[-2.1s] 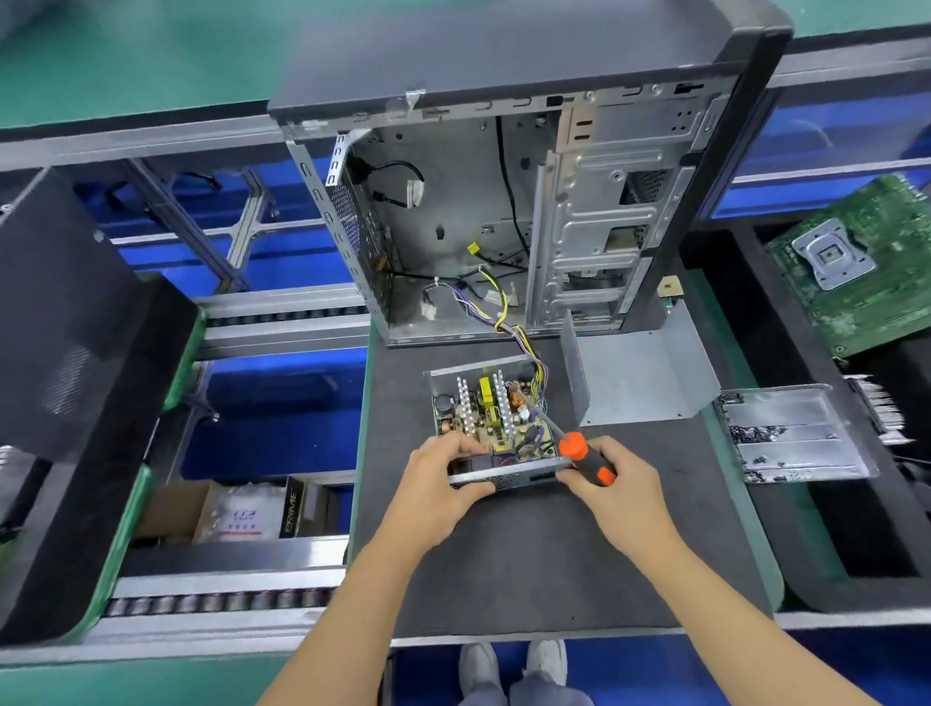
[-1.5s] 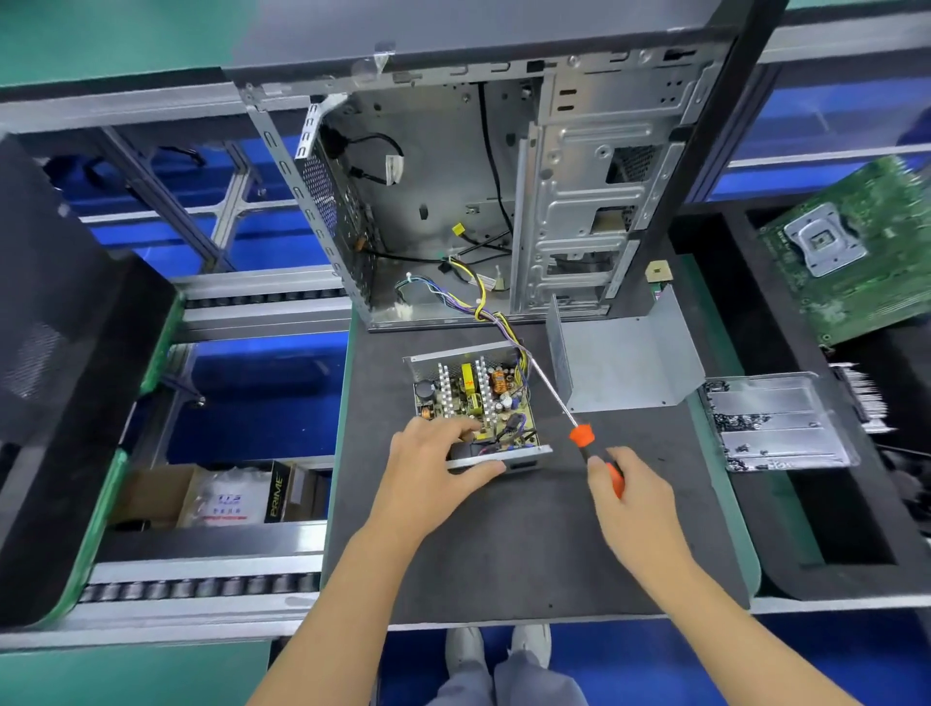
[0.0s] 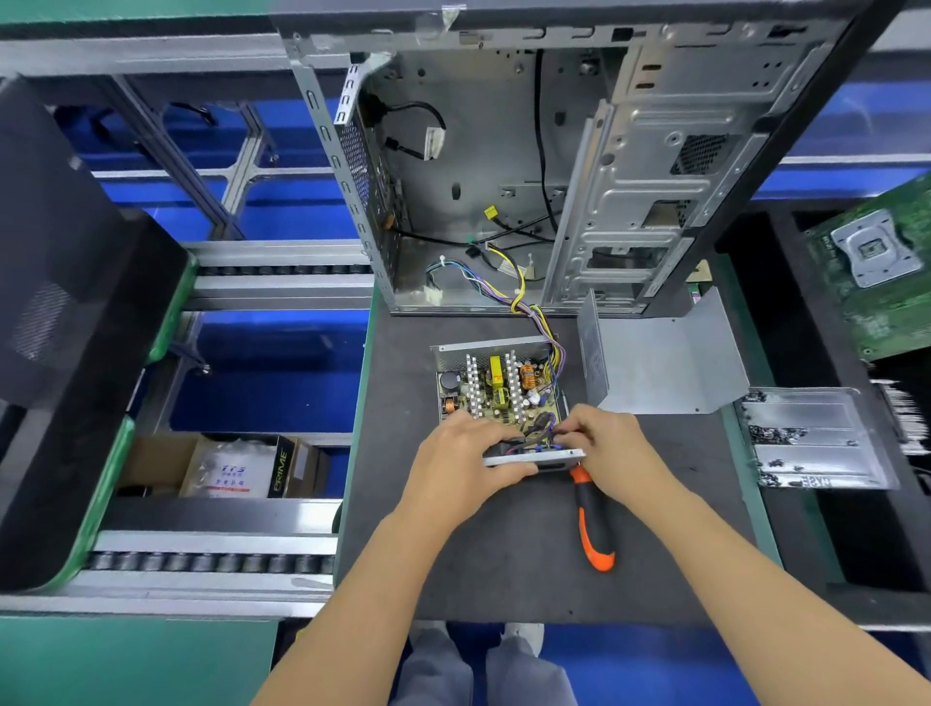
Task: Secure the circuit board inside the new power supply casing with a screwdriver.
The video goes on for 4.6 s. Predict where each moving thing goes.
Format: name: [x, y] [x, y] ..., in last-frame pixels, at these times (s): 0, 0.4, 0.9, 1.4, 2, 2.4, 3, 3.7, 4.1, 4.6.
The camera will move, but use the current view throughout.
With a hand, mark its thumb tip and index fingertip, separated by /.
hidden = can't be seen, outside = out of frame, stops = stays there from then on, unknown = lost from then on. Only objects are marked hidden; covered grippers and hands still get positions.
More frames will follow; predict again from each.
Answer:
orange and black screwdriver: [580, 475] [580, 475] [580, 475] [580, 475] [580, 475] [580, 475] [580, 475] [580, 475] [616, 473] [653, 515]
small black cooling fan: hidden hidden hidden hidden [492, 432] [552, 350] [659, 348] stops
left hand: [532, 465]/[518, 429] [533, 465]/[518, 432] [532, 466]/[516, 432] [485, 432]/[492, 434] [481, 408]/[486, 420] [468, 337]/[484, 314] [525, 414]/[533, 407] [551, 476]/[546, 437] [556, 444]/[537, 439] [556, 437]/[563, 407]
right hand: [565, 436]/[559, 441] [574, 438]/[566, 438] [586, 451]/[573, 431] [570, 425]/[569, 426] [503, 443]/[497, 411] [579, 351]/[588, 332] [665, 347]/[695, 362] [604, 471]/[630, 479] [613, 490]/[609, 474] [644, 512]/[631, 518]

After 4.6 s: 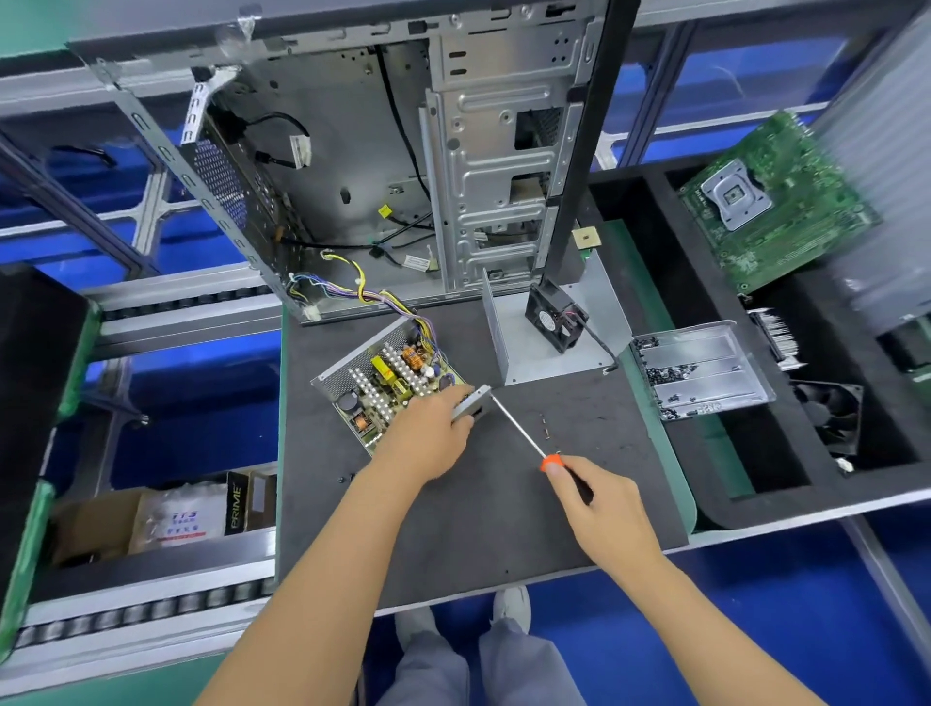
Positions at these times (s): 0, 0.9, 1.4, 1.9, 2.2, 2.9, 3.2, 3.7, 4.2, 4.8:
orange and black screwdriver: [551, 463] [559, 456] [561, 458] [577, 434] [573, 415] [575, 425] [571, 431] [574, 432] [583, 429] [575, 435]
left hand: [469, 412]/[474, 383] [467, 399]/[477, 389] [466, 399]/[478, 382] [465, 393]/[477, 384] [462, 380]/[474, 375] [460, 389]/[468, 368] stops
right hand: [554, 465]/[546, 473] [553, 458]/[542, 467] [555, 458]/[542, 467] [592, 434]/[572, 444] [584, 405]/[569, 451] [585, 428]/[581, 452] [604, 423]/[572, 451] [587, 446]/[584, 442] [603, 426]/[589, 435] [592, 439]/[581, 445]

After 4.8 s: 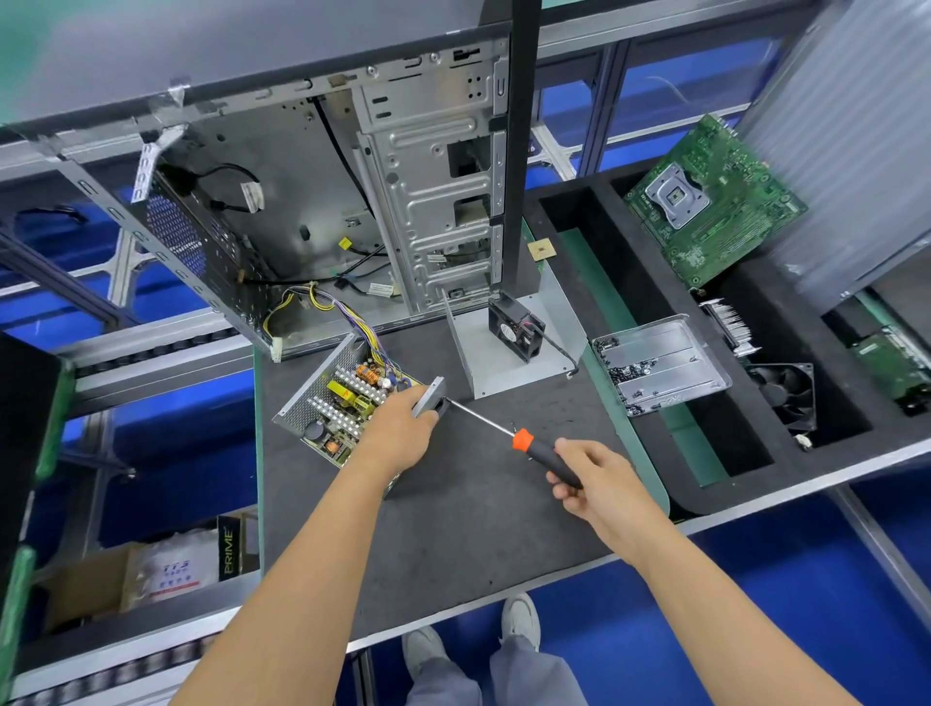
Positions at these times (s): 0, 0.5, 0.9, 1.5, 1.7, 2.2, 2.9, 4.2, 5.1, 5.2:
right hand: [559, 442]/[551, 449] [555, 446]/[560, 436] [554, 443]/[557, 434] [571, 433]/[549, 455] [559, 438]/[558, 436] [571, 438]/[549, 457] [574, 432]/[548, 460] [556, 455]/[561, 448] [583, 435]/[551, 464] [574, 450]/[557, 458]

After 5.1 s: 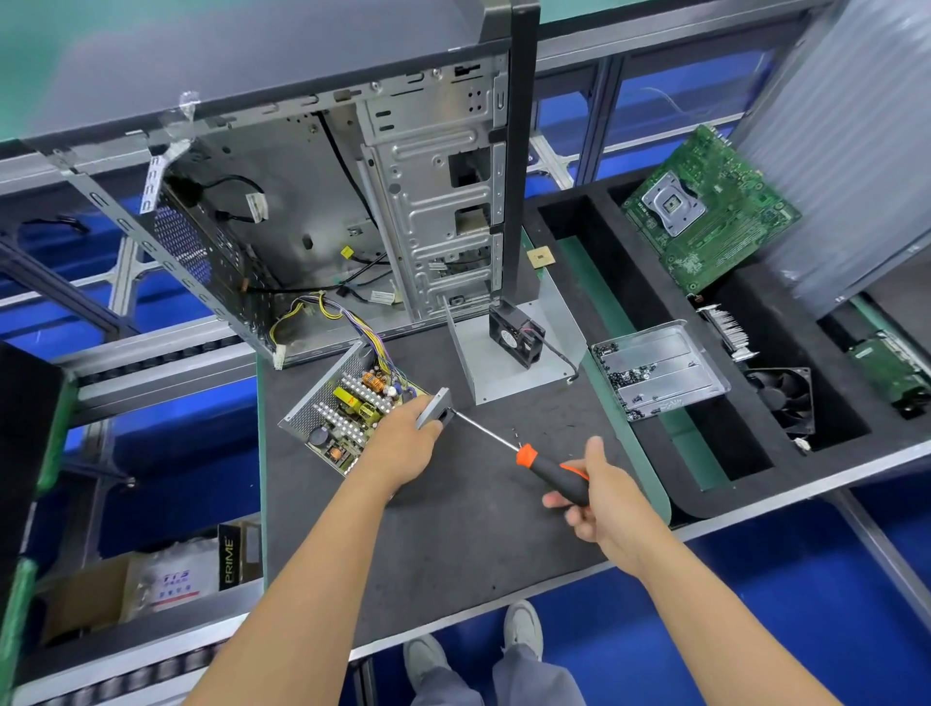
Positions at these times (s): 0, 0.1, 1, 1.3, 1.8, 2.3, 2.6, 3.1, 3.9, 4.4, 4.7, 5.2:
orange and black screwdriver: [525, 456] [527, 455] [529, 454] [529, 453] [527, 457] [522, 462] [529, 466] [552, 476] [599, 466] [597, 461] [544, 475] [512, 484]
left hand: [434, 419]/[447, 405] [434, 419]/[446, 403] [434, 418]/[444, 405] [435, 417]/[444, 403] [436, 418]/[445, 402] [435, 417]/[444, 402] [435, 417]/[445, 400] [452, 444]/[439, 411] [488, 442]/[493, 428] [512, 441]/[507, 429] [429, 398]/[428, 394] [418, 449]/[424, 411]
right hand: [584, 440]/[552, 469] [575, 455]/[558, 463] [564, 452]/[557, 457] [561, 467]/[563, 454] [573, 443]/[554, 470] [562, 454]/[542, 480] [563, 466]/[550, 484] [589, 474]/[573, 489] [637, 475]/[617, 479] [634, 463]/[615, 476] [560, 478]/[560, 488] [534, 487]/[526, 498]

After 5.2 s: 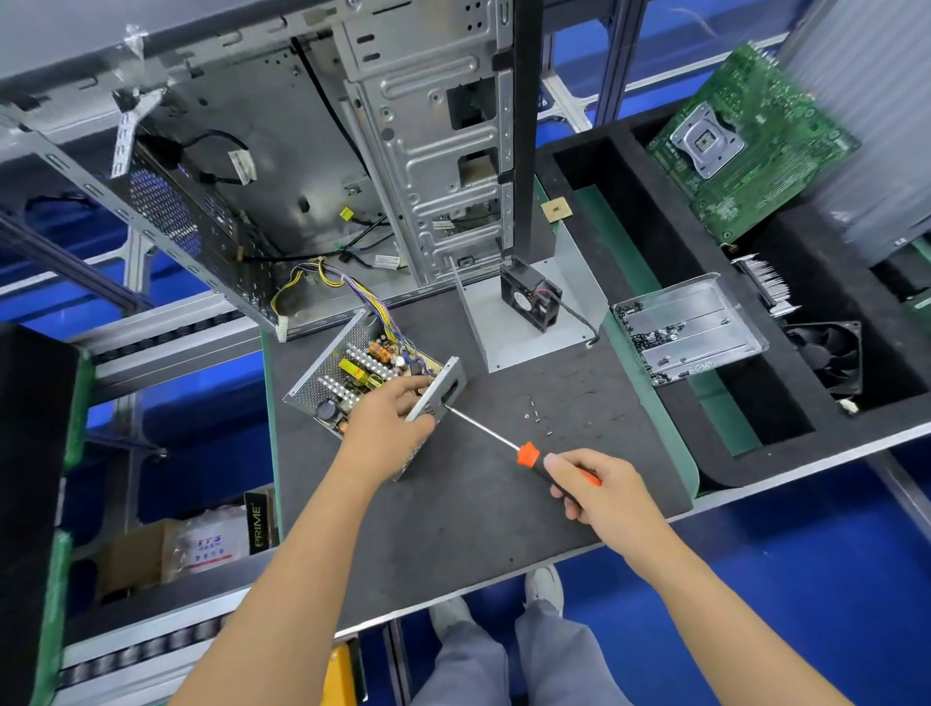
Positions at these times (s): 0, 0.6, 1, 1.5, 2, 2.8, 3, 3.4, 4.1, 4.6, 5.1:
right hand: [551, 458]/[543, 469] [549, 454]/[541, 470] [549, 451]/[542, 470] [561, 439]/[535, 492] [542, 454]/[551, 449] [561, 458]/[561, 449] [582, 427]/[553, 456] [556, 458]/[560, 445] [551, 460]/[543, 462] [543, 463]/[549, 460] [565, 436]/[558, 449]

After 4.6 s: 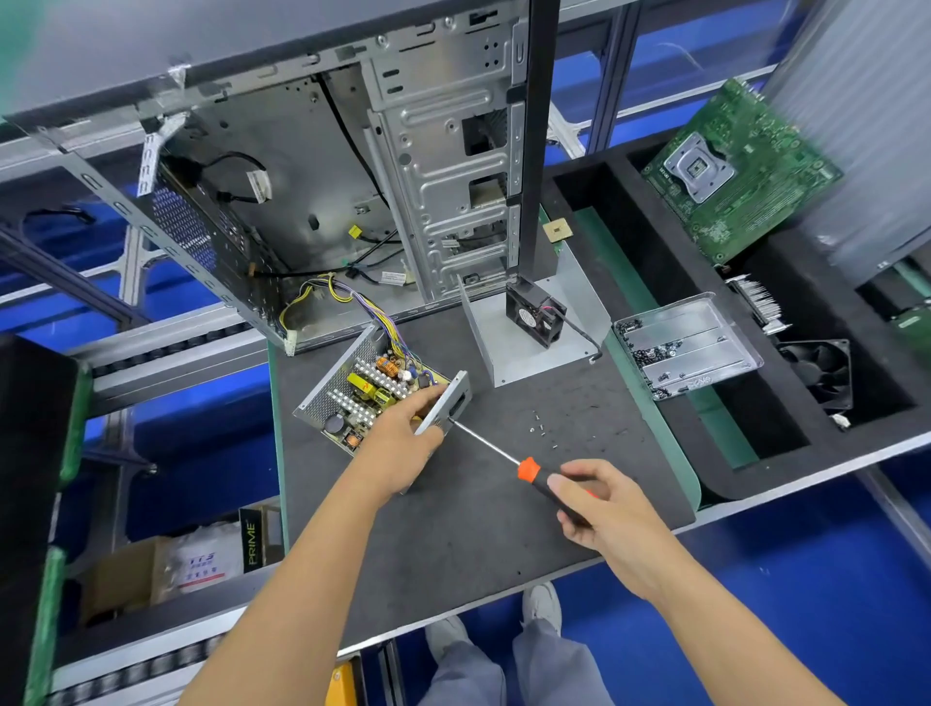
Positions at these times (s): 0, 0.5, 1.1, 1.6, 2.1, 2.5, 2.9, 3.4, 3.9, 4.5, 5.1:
right hand: [551, 476]/[555, 473] [573, 449]/[564, 462] [562, 468]/[557, 468] [572, 459]/[567, 457] [577, 452]/[551, 473] [595, 446]/[550, 475] [593, 447]/[559, 478] [559, 479]/[557, 472] [572, 457]/[566, 465] [588, 456]/[565, 475] [587, 448]/[556, 482]

